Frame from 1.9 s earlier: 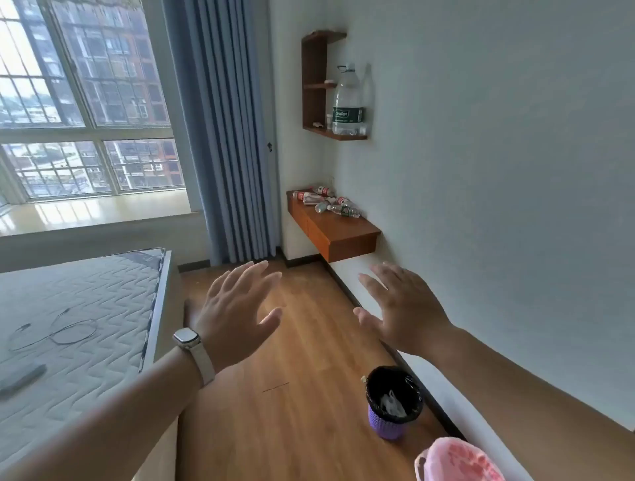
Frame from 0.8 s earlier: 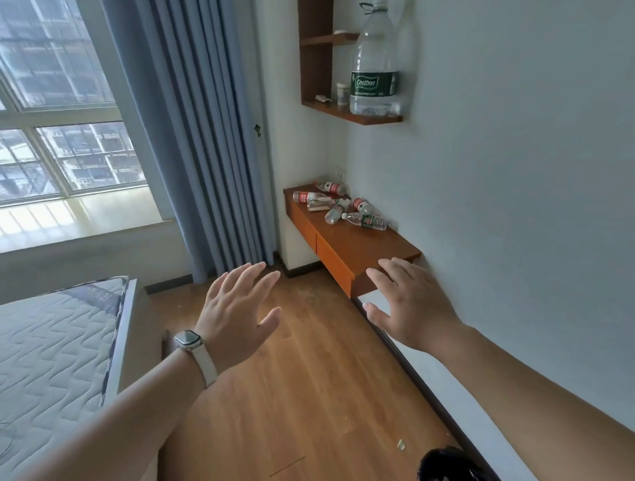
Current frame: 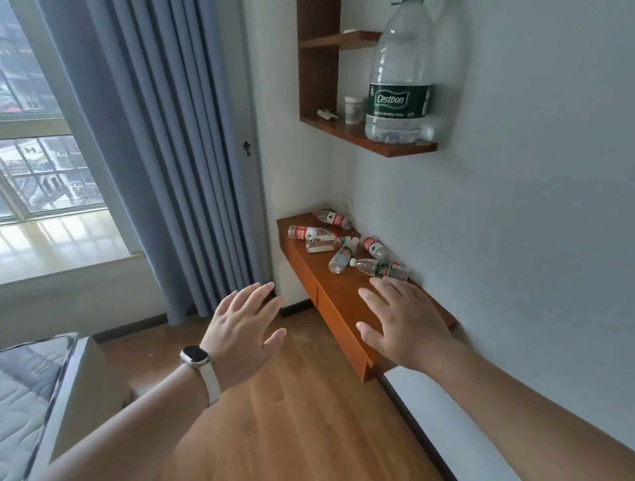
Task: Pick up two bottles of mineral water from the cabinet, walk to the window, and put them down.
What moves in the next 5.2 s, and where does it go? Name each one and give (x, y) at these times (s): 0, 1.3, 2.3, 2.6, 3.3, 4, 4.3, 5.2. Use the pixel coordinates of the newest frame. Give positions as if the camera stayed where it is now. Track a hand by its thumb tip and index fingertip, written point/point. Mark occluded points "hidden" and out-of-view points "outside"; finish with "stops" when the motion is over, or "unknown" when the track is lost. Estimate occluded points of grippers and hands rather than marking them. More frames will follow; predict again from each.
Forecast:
water bottle with green and orange label: (342, 258) (342, 258) (347, 254) (346, 257) (334, 240) (313, 222) (265, 213) (111, 215)
water bottle with green label: (382, 269) (382, 269) (377, 273) (378, 275) (375, 273) (350, 226) (302, 212) (162, 208)
left hand: (283, 332)/(279, 304) (332, 228)/(333, 220) (351, 249)/(343, 249) (348, 253)/(341, 250) (339, 237)/(332, 235) (317, 223)/(314, 223) (268, 213)/(265, 213) (117, 212)/(113, 216)
right hand: (360, 323)/(366, 298) (354, 239)/(359, 233) (376, 271)/(385, 262) (379, 274)/(385, 262) (369, 267)/(375, 269) (341, 217)/(346, 218) (294, 207)/(295, 201) (151, 206)/(153, 203)

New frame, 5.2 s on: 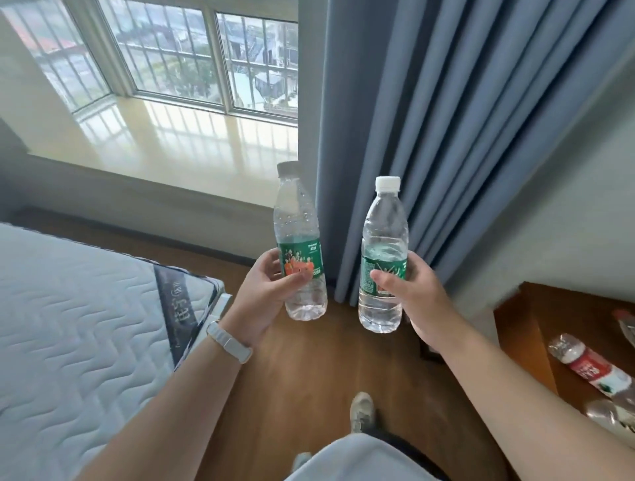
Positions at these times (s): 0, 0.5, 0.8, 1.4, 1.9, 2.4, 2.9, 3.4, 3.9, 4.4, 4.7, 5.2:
water bottle with green and orange label: (300, 248) (332, 184) (351, 158) (300, 146) (214, 130) (151, 105) (134, 91) (116, 61) (72, 66) outside outside outside
water bottle with green label: (383, 260) (390, 189) (395, 167) (339, 147) (261, 128) (202, 104) (183, 91) (161, 64) (128, 67) (45, 59) (36, 68) (47, 67)
left hand: (313, 275)/(301, 254) (342, 201)/(326, 196) (362, 174)/(342, 172) (313, 158)/(295, 161) (227, 137)/(217, 146) (166, 117)/(164, 119) (147, 100)/(143, 104) (130, 73)/(125, 73) (84, 74)/(81, 78) outside outside (4, 77)/outside
right hand: (373, 276)/(375, 255) (382, 199)/(383, 189) (389, 176)/(389, 166) (336, 156)/(335, 147) (257, 136)/(259, 127) (200, 112)/(200, 106) (181, 98)/(181, 92) (158, 67)/(158, 67) (124, 69)/(127, 69) (36, 59)/(48, 65) (30, 71)/(37, 70) (42, 71)/(48, 69)

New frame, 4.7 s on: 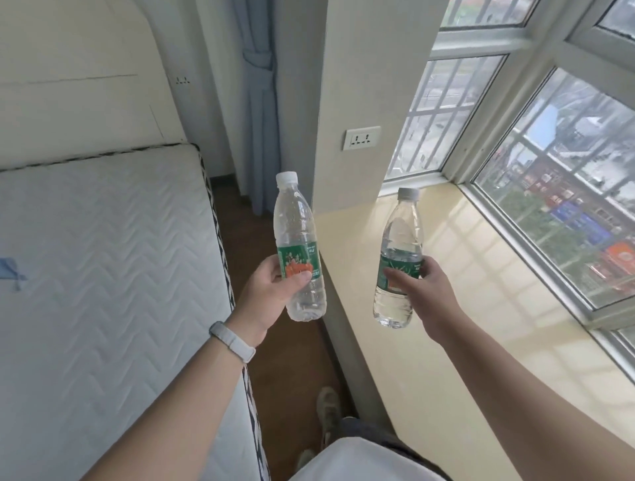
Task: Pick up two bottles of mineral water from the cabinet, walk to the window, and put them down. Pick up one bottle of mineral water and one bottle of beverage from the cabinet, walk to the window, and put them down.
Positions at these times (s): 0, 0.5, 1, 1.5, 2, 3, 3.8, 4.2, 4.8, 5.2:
water bottle with green and orange label: (299, 251) (340, 201) (386, 177) (415, 188) (417, 219) (416, 253) (428, 227) (428, 227) (428, 227) hidden
water bottle with green label: (400, 262) (411, 216) (446, 205) (459, 220) (455, 250) (442, 276) (448, 258) (448, 258) (448, 258) hidden
left hand: (309, 272)/(304, 260) (345, 219)/(339, 208) (389, 192)/(383, 183) (413, 198)/(414, 192) (410, 228)/(415, 217) (406, 256)/(415, 247) (412, 212)/(424, 212) (440, 232)/(462, 231) (573, 393)/(609, 401) outside
right hand: (385, 270)/(397, 260) (400, 219)/(411, 215) (434, 206)/(447, 203) (444, 220)/(460, 224) (439, 250)/(456, 255) (426, 274)/(449, 281) (448, 258)/(472, 266) (468, 272)/(496, 282) (590, 459)/outside outside

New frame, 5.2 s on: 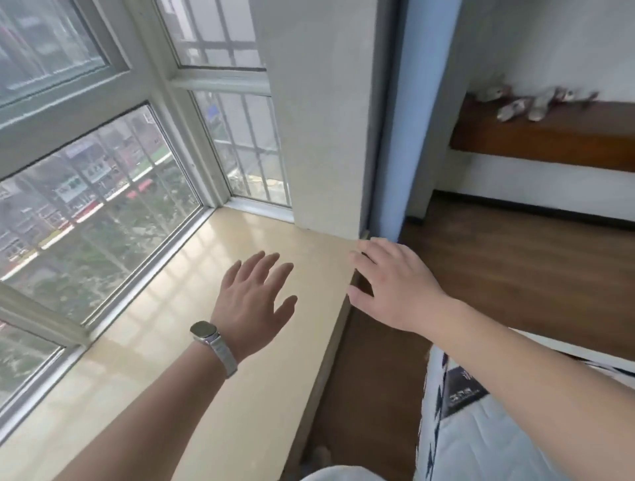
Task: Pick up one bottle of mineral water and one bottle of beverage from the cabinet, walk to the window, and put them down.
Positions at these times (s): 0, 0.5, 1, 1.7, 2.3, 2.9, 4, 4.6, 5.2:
left hand: (293, 297)/(285, 270) (362, 231)/(364, 209) (396, 182)/(398, 169) (492, 149)/(498, 136) (558, 127)/(561, 118) (555, 103)/(559, 96) (522, 79)/(522, 71) (568, 73)/(568, 65) (552, 81)/(552, 74)
right hand: (352, 289)/(360, 266) (415, 242)/(426, 227) (443, 189)/(458, 181) (540, 156)/(551, 144) (596, 142)/(606, 138) (595, 101)/(608, 101) (556, 77)/(565, 73) (601, 70)/(606, 68) (588, 75)/(592, 74)

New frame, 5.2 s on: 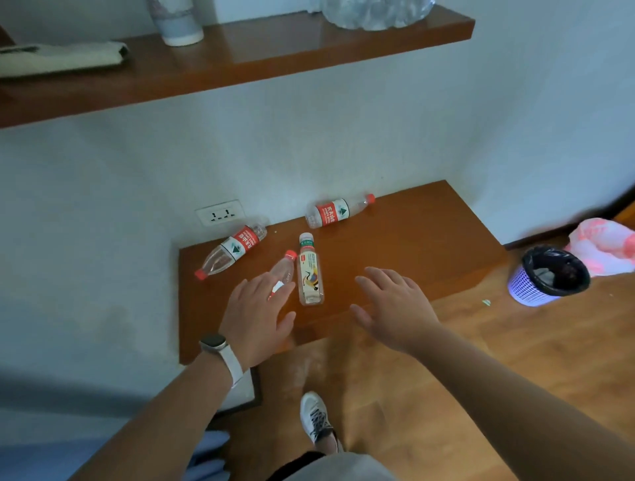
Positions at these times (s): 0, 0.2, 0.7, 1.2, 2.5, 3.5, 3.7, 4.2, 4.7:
water bottle with red cap and label: (279, 281) (279, 281) (281, 287) (287, 291) (244, 291) outside outside outside outside
square tea bottle with cream label and green neck band: (311, 273) (311, 273) (309, 271) (314, 276) (280, 247) (274, 373) (299, 441) outside outside
left hand: (294, 318)/(287, 287) (289, 295)/(284, 269) (276, 290)/(274, 271) (287, 293)/(271, 271) (261, 263)/(230, 273) (304, 472)/outside outside outside outside
right hand: (352, 305)/(356, 277) (329, 285)/(334, 262) (301, 278)/(313, 270) (293, 273)/(317, 267) (284, 232)/(276, 241) (302, 377)/(282, 377) (330, 447)/(322, 451) outside outside

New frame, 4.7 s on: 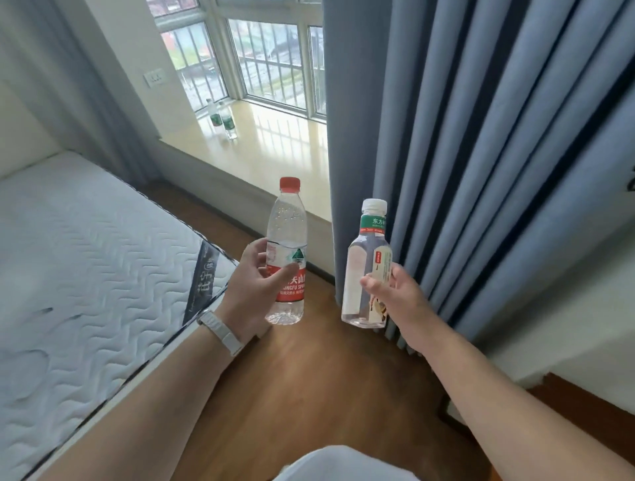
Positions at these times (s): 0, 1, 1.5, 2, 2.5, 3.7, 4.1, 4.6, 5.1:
water bottle with red cap and label: (287, 254) (201, 176) (194, 157) (211, 111) (203, 100) (161, 83) (157, 79) (174, 84) (187, 96)
square tea bottle with cream label and green neck band: (368, 270) (262, 172) (250, 148) (250, 110) (241, 94) (194, 76) (198, 75) (203, 80) (215, 96)
left hand: (301, 266)/(278, 241) (209, 181)/(195, 170) (200, 161)/(189, 154) (217, 113)/(205, 108) (209, 100)/(197, 98) (165, 83)/(156, 83) (161, 78)/(152, 79) (179, 84)/(172, 86) (190, 97)/(186, 98)
right hand: (362, 276)/(365, 269) (255, 176)/(264, 171) (243, 152)/(253, 148) (246, 112)/(252, 111) (239, 96)/(243, 94) (193, 79)/(197, 77) (195, 78)/(200, 77) (199, 85)/(204, 80) (210, 99)/(217, 97)

